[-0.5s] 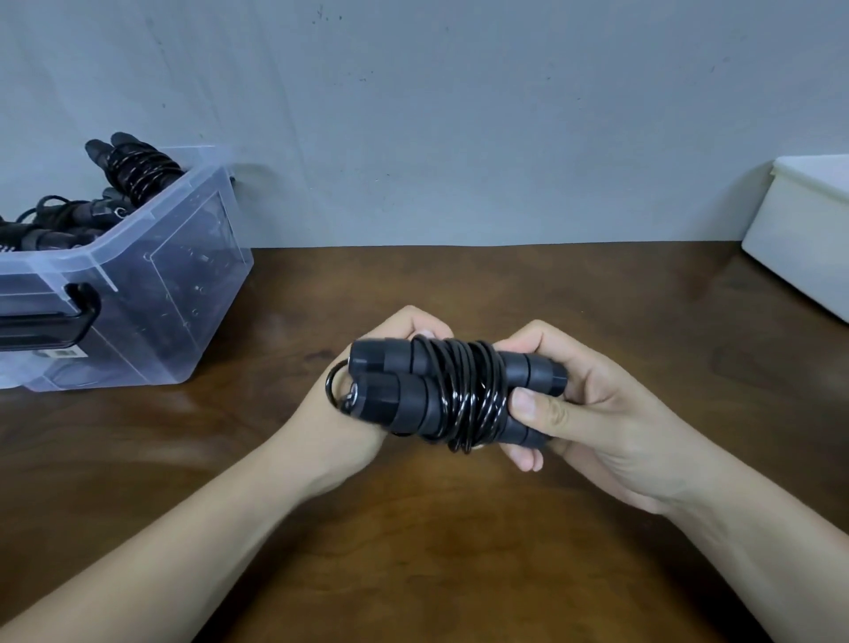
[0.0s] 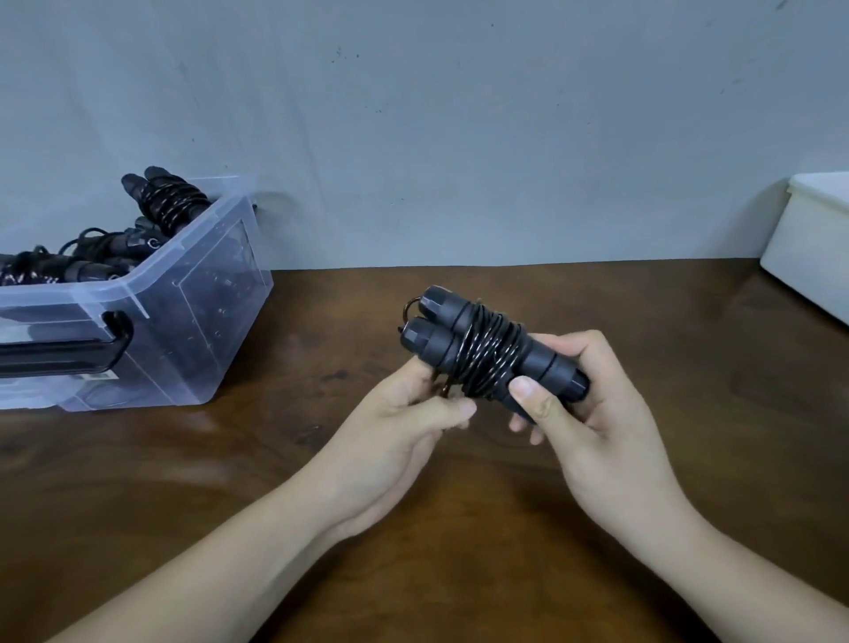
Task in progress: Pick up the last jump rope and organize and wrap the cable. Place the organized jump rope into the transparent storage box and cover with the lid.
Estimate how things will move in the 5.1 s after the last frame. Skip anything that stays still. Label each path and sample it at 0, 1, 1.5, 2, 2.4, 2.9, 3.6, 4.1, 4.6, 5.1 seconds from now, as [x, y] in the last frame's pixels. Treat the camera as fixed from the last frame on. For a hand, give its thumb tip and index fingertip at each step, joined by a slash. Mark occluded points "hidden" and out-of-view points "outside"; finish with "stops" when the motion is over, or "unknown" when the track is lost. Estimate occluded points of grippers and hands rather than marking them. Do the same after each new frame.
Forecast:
black jump rope: [488, 353] outside [50, 188] [73, 201] [32, 194] [260, 216] stops
transparent storage box with black latches: [133, 305] [133, 305] [133, 305] [133, 305] [120, 328] [192, 303] [279, 306] stops
transparent lid with black handle: [26, 394] [26, 394] [26, 394] [26, 394] [26, 394] [26, 394] [26, 394] [26, 394] [22, 335] [61, 231]
left hand: [469, 411]/[490, 373] [86, 86]/[114, 129] [113, 199]/[104, 219] [116, 207]/[134, 203] [101, 221]/[111, 223] [129, 217]/[134, 194] [211, 185]/[203, 189] [100, 221]/[124, 238] [95, 362]/[93, 354] outside
right hand: [524, 388]/[529, 358] [126, 145]/[169, 117] [148, 216]/[141, 182] [143, 219]/[132, 206] [115, 210]/[123, 206] [185, 228]/[239, 245] [306, 202]/[331, 223] [351, 194]/[379, 220] [339, 182]/[356, 188] [336, 151]/[337, 170]

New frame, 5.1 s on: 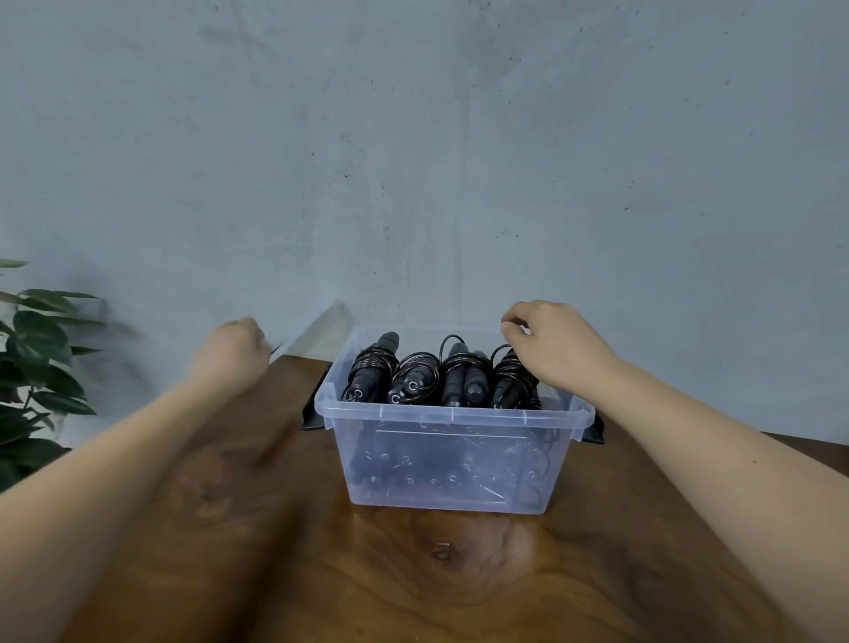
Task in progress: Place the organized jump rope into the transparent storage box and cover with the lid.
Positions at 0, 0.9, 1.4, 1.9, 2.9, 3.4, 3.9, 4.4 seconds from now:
transparent storage box with black latches: [451, 432] [451, 432] [451, 432] [451, 432] [451, 432] [451, 432] [452, 439] [525, 443]
transparent lid with black handle: [295, 339] [506, 247] [488, 330] [468, 359] [466, 363] [468, 359] [469, 362] [551, 371]
left hand: [254, 343]/[252, 351] [371, 183]/[385, 185] [373, 278]/[326, 261] [366, 326]/[353, 327] [373, 332]/[355, 365] [360, 342]/[365, 351] [386, 332]/[352, 332] [477, 333]/[429, 310]
right hand: [514, 322]/[507, 332] [561, 267]/[562, 274] [572, 287]/[578, 321] [567, 341]/[572, 366] [538, 347]/[558, 377] [533, 362]/[531, 367] [529, 351]/[544, 359] [611, 360]/[630, 356]

